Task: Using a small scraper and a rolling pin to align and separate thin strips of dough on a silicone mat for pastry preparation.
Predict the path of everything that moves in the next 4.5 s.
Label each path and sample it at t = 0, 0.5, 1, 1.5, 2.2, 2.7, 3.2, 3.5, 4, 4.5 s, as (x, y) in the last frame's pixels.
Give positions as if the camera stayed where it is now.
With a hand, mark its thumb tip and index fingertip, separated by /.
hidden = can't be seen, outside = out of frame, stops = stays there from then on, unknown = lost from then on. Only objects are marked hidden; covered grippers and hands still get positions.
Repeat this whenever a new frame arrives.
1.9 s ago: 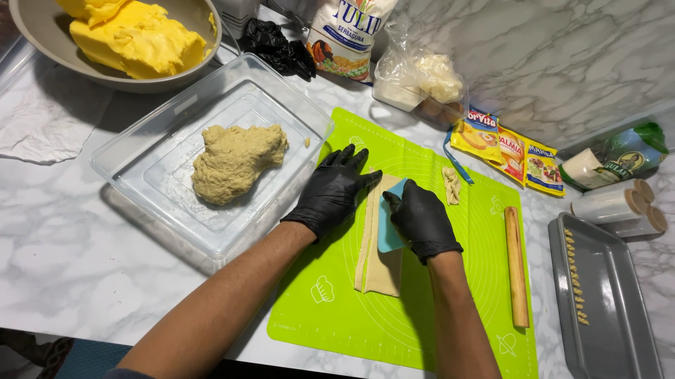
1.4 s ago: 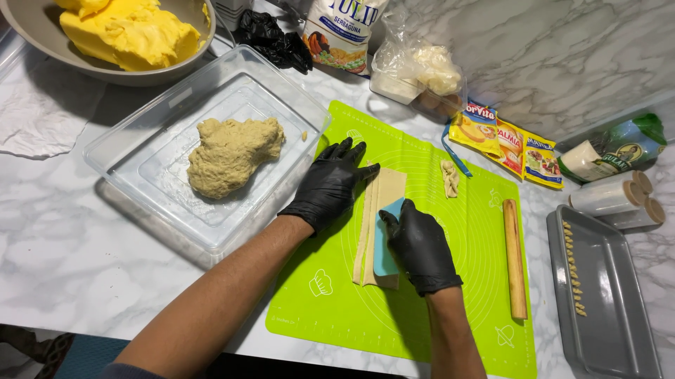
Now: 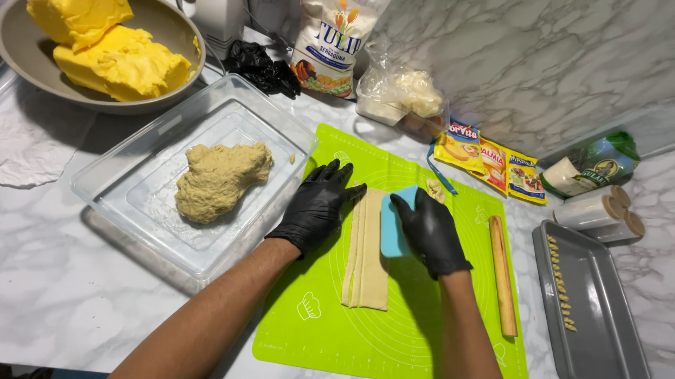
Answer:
blue plastic dough scraper: (398, 222) (388, 203) (385, 203) (384, 218) (382, 266) (379, 287) (405, 253) (395, 205) (390, 202) (390, 210)
left hand: (342, 204)/(364, 188) (337, 202)/(363, 181) (342, 200)/(369, 183) (347, 204)/(369, 195) (340, 207)/(369, 194) (356, 200)/(370, 191) (336, 208)/(365, 174) (342, 206)/(360, 180) (343, 203)/(369, 178) (350, 205)/(375, 192)
right hand: (391, 198)/(412, 213) (384, 180)/(400, 187) (385, 184)/(397, 186) (381, 198)/(396, 197) (378, 245)/(397, 236) (378, 262)/(400, 253) (397, 229)/(418, 236) (392, 182)/(407, 192) (390, 183)/(403, 188) (387, 191)/(402, 192)

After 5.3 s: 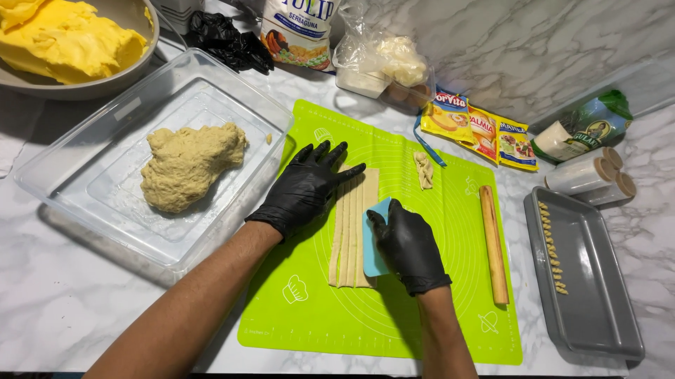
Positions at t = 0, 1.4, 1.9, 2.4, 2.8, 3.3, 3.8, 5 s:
blue plastic dough scraper: (376, 238) (383, 184) (381, 184) (381, 192) (381, 219) (382, 253) (380, 267) (385, 183)
left hand: (331, 188)/(365, 168) (334, 185)/(352, 158) stops
right hand: (371, 218)/(391, 210) (379, 161)/(397, 170) (380, 162)/(394, 169) (381, 173)/(392, 174) (378, 199)/(393, 200) (378, 231)/(395, 229) (378, 243)/(398, 235) (387, 165)/(398, 167)

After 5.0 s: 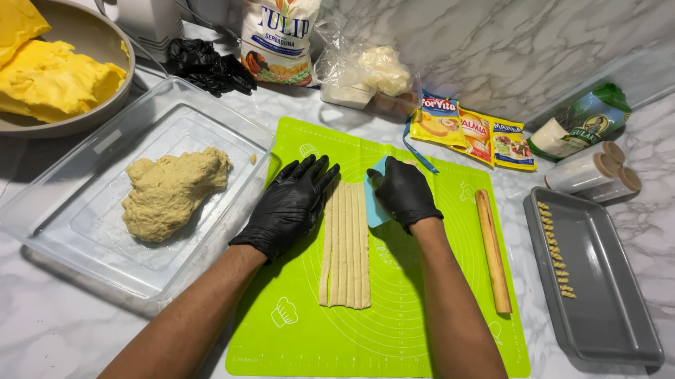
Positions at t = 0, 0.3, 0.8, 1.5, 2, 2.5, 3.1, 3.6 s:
blue plastic dough scraper: (376, 194) (377, 204) (378, 234) (379, 278) (377, 268) (377, 230) (376, 194) (411, 188)
right hand: (376, 176)/(387, 177) (379, 188)/(387, 186) (376, 217)/(388, 206) (373, 255)/(395, 244) (372, 245)/(392, 234) (371, 210)/(392, 196) (376, 176)/(394, 169) (407, 166)/(410, 159)

